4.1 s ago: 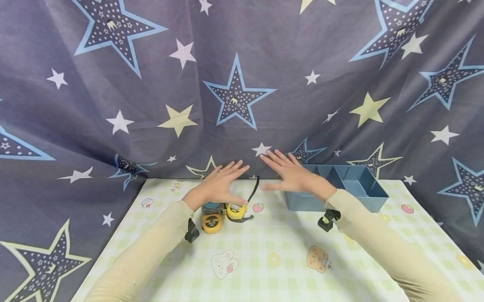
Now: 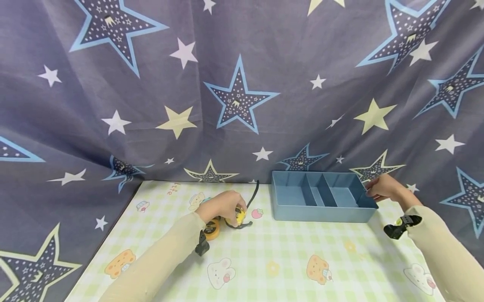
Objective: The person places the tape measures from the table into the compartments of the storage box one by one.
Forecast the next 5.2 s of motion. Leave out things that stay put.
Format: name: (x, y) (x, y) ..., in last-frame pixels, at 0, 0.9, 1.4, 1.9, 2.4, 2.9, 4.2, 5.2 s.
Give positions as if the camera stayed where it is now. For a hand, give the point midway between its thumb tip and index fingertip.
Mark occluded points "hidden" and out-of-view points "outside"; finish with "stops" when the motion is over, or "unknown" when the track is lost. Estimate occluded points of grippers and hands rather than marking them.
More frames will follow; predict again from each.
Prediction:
blue compartment storage box: (322, 197) (309, 202) stops
right hand: (358, 191) (349, 196) (346, 196) stops

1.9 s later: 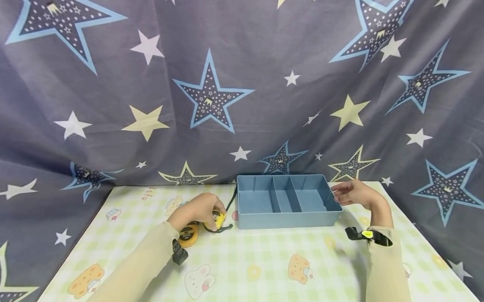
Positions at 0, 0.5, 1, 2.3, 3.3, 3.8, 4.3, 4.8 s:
yellow tape measure with black strap: (217, 219) (217, 219) (218, 218) (218, 217) (219, 213) (217, 204) (213, 194) (215, 185)
left hand: (216, 221) (216, 220) (215, 220) (218, 217) (216, 214) (213, 207) (208, 199) (210, 189)

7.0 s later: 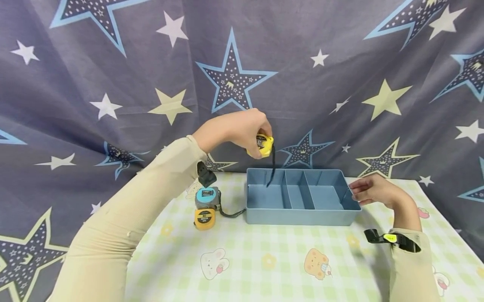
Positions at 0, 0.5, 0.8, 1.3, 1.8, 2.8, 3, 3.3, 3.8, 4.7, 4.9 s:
yellow tape measure with black strap: (264, 145) (263, 153) (261, 167) (263, 175) (268, 178) (272, 182) (271, 182) (269, 182) (268, 184) (269, 188) (270, 190)
left hand: (258, 151) (255, 158) (252, 169) (254, 170) (259, 175) (264, 182) (265, 183) (263, 183) (263, 186) (265, 189) (265, 190)

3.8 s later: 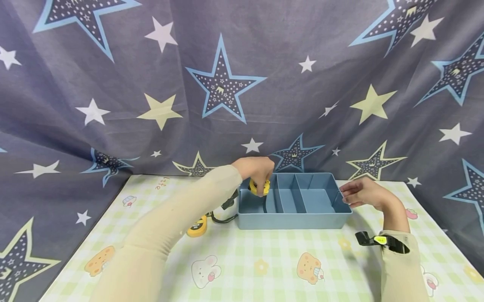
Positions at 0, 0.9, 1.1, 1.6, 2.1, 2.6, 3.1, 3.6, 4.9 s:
yellow tape measure with black strap: (260, 188) (261, 192) (262, 193) (262, 196) stops

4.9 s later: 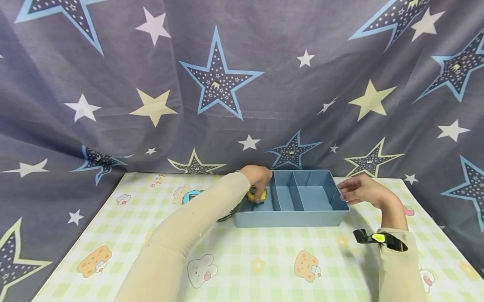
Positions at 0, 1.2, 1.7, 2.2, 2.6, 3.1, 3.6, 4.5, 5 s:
left hand: (254, 193) (252, 194) (254, 185) (246, 177) (236, 176) (215, 184) (205, 208) (195, 222) (192, 223)

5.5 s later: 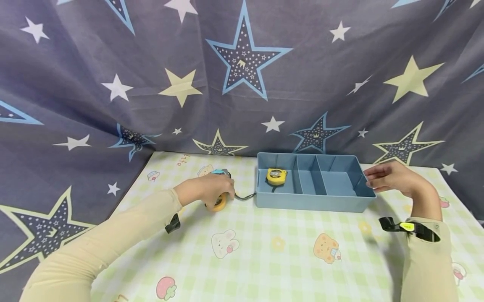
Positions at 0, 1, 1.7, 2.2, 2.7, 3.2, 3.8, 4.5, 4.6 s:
orange tape measure: (217, 202) (227, 203) (229, 204) (229, 205) (233, 206) (232, 200) (234, 197) (246, 185) (247, 184)
left hand: (217, 202) (223, 206) (222, 207) (223, 206) (226, 208) (227, 203) (231, 199) (240, 187) (242, 186)

